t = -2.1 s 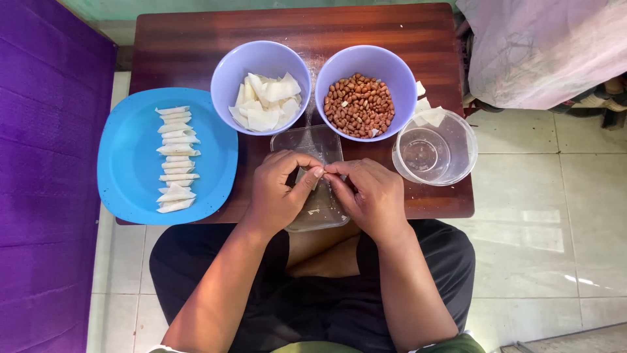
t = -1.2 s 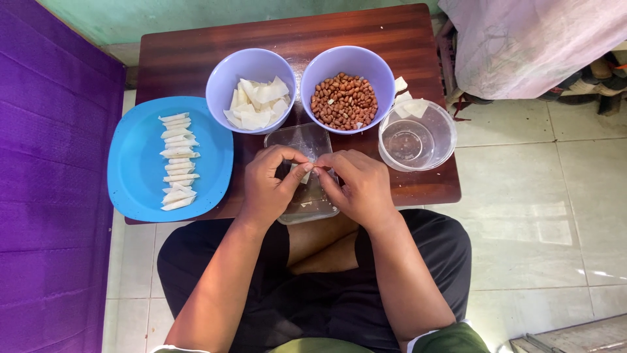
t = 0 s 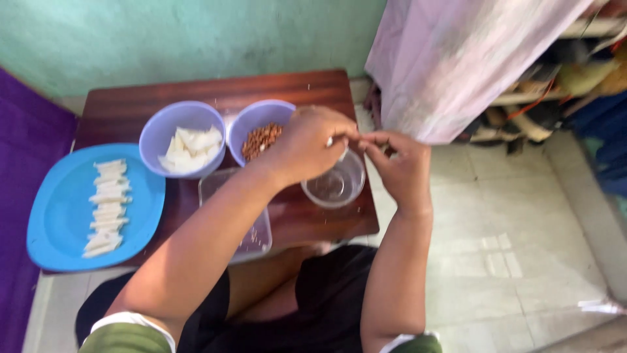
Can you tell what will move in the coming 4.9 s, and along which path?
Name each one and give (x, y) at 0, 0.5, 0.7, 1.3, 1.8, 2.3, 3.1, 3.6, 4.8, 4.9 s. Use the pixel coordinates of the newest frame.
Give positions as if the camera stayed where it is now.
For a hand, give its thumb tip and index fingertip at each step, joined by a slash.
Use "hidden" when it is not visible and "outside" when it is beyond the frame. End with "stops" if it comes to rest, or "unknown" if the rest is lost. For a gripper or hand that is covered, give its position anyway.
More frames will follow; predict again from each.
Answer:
small pale peanut piece: (263, 147) (263, 147) (263, 147) (263, 147) (263, 147) (296, 142) (345, 135) stops
left hand: (349, 140)/(359, 140) (345, 141)/(346, 144) (344, 142)/(343, 144) (322, 148)/(325, 138) (244, 167)/(246, 155) (252, 153)/(252, 149) (273, 136)/(280, 136) (244, 154)/(253, 153) (225, 221)/(225, 201) (224, 219)/(224, 198)
right hand: (360, 141)/(363, 135) (346, 142)/(350, 135) (345, 142)/(349, 136) (372, 136)/(371, 128) (296, 160)/(290, 154) (278, 143)/(278, 145) (338, 145)/(335, 143) (273, 152)/(271, 145) (236, 207)/(236, 200) (238, 204)/(240, 196)

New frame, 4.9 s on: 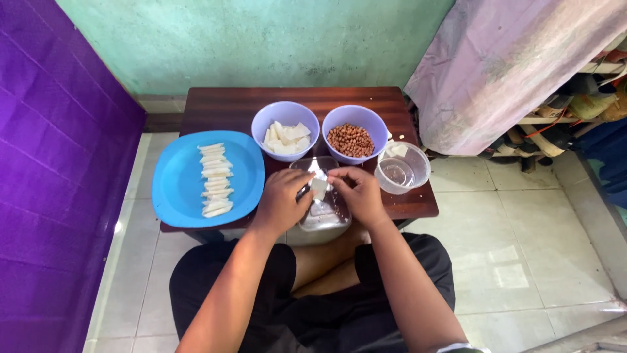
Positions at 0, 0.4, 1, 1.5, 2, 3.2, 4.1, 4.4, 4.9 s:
left hand: (312, 192)/(316, 174) (315, 194)/(316, 179) (314, 198)/(314, 185) (311, 199)/(314, 192) (313, 201)/(318, 196) (319, 185)/(328, 186) (328, 189)/(331, 180) (328, 187)/(332, 181) (328, 189)/(327, 175)
right hand: (327, 179)/(328, 173) (332, 175)/(334, 170) (327, 187)/(330, 176) (327, 187)/(330, 178) (327, 191)/(327, 182) (339, 186)/(335, 183) stops

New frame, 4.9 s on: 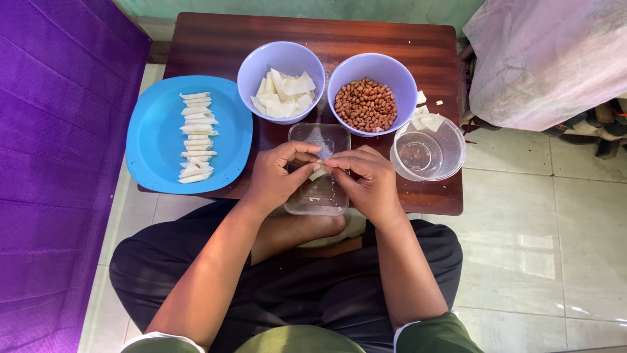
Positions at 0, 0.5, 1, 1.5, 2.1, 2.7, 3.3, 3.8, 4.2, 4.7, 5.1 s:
left hand: (319, 167)/(320, 150) (319, 168)/(319, 150) (318, 170)/(318, 151) (320, 171)/(319, 154) (318, 168)/(318, 155) (322, 174)/(321, 155) (319, 171)/(316, 160) (321, 171)/(318, 161) (318, 167)/(316, 159) (320, 170)/(319, 161) (319, 173)/(320, 163)

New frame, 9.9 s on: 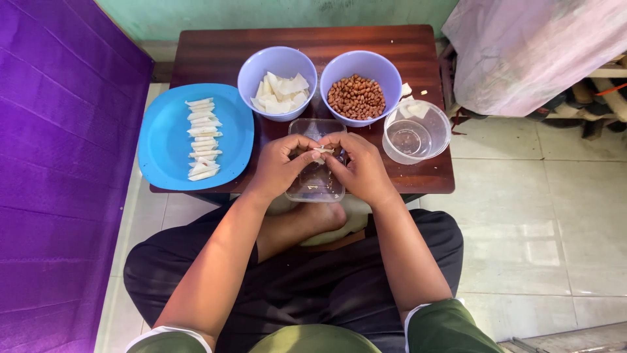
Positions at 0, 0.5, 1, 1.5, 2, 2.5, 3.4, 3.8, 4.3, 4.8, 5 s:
left hand: (318, 152)/(320, 147) (316, 160)/(319, 150) (315, 166)/(319, 155) (313, 165)/(316, 150) (312, 164)/(311, 150) (312, 165)/(312, 151) (314, 162)/(315, 144) (317, 155)/(317, 139) stops
right hand: (322, 154)/(322, 145) (317, 164)/(316, 148) (316, 162)/(314, 154) (313, 163)/(313, 155) (312, 161)/(312, 154) (314, 161)/(314, 154) (317, 153)/(317, 149) (318, 148)/(320, 144) (321, 143)/(320, 139) (322, 145)/(321, 141) (324, 148)/(321, 138)

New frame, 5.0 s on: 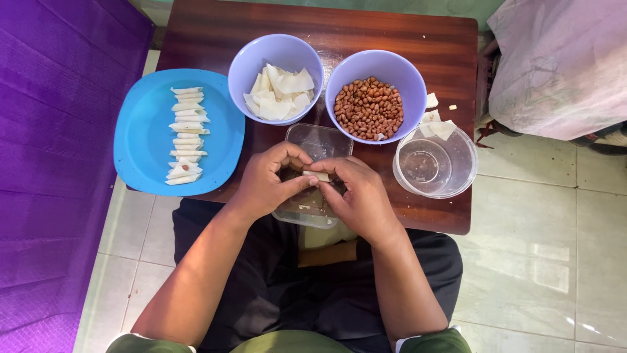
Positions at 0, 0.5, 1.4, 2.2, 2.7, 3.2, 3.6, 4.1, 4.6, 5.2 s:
white square pastry wrapper: (315, 176) (313, 177) (310, 176) (312, 174) (314, 174) (311, 173) (309, 176) (310, 180) (307, 184) (196, 226)
left hand: (314, 181)/(311, 164) (313, 183)/(307, 166) (313, 182)/(308, 166) (313, 179)/(309, 166) (312, 179)/(305, 166) (310, 177)/(305, 166) (309, 178)/(304, 170) (303, 183)/(299, 166) (302, 196)/(297, 167) (203, 227)/(198, 224)
right hand: (317, 180)/(314, 169) (318, 182)/(316, 165) (316, 182)/(318, 174) (318, 178)/(317, 174) (317, 181)/(318, 169) (315, 179)/(315, 173) (315, 182)/(317, 177) (314, 183)/(317, 180) (308, 186)/(311, 184) (200, 230)/(197, 224)

